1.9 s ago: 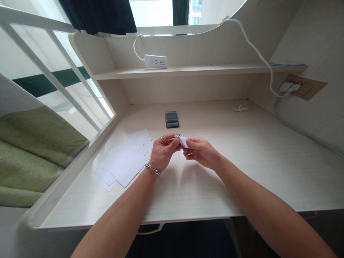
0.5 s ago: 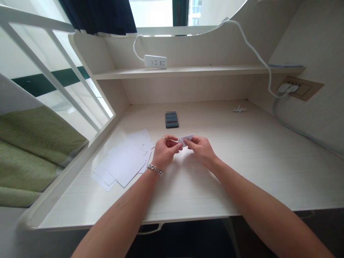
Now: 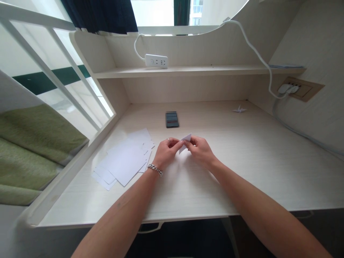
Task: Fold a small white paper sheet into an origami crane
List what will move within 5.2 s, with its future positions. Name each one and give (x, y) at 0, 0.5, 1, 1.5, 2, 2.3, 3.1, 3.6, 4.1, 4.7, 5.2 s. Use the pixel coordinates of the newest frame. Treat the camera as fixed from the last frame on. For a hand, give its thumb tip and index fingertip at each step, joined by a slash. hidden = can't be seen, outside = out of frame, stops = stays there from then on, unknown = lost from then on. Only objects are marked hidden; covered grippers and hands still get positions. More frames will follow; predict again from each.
left hand: (184, 143)/(181, 146) (182, 141)/(180, 144) (185, 143)/(183, 146) (184, 145)/(182, 146) (184, 142)/(179, 144) (184, 143)/(178, 144) (183, 142)/(180, 143) (184, 143)/(181, 137) (184, 144)/(181, 140) (184, 144)/(179, 138) (186, 146)/(182, 144)
right hand: (183, 141)/(183, 146) (182, 142)/(183, 149) (183, 141)/(185, 149) (183, 140)/(185, 145) (180, 146)/(182, 146) (182, 147)/(183, 144) (183, 146)/(183, 145) (185, 142)/(183, 139) (185, 144)/(183, 140) (184, 144)/(183, 140) (184, 146)/(183, 143)

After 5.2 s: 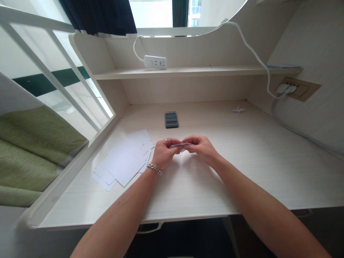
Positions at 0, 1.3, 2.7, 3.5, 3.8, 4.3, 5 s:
right hand: (184, 146)/(182, 143) (184, 146)/(182, 144) (183, 143)/(183, 143) (183, 144)/(184, 142) (183, 144)/(185, 142) (185, 141)/(187, 137) (184, 143)/(186, 139)

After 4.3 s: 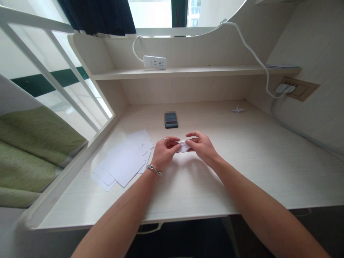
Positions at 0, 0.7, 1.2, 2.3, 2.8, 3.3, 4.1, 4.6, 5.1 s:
small folded white paper: (183, 146) (183, 146) (182, 147) (180, 147) (180, 152) (176, 142) (177, 145) (178, 149) (180, 149)
left hand: (183, 145)/(180, 141) (183, 144)/(181, 148) (183, 145)/(181, 147) (180, 145)/(179, 149) (178, 151)/(182, 152) (173, 143)/(176, 140) (180, 144)/(179, 142) (179, 148)/(179, 145) (179, 147)/(178, 147)
right hand: (184, 141)/(186, 137) (183, 143)/(185, 139) (183, 144)/(186, 139) (182, 145)/(181, 142) (186, 150)/(182, 146) (182, 142)/(179, 141) (179, 144)/(179, 146) stops

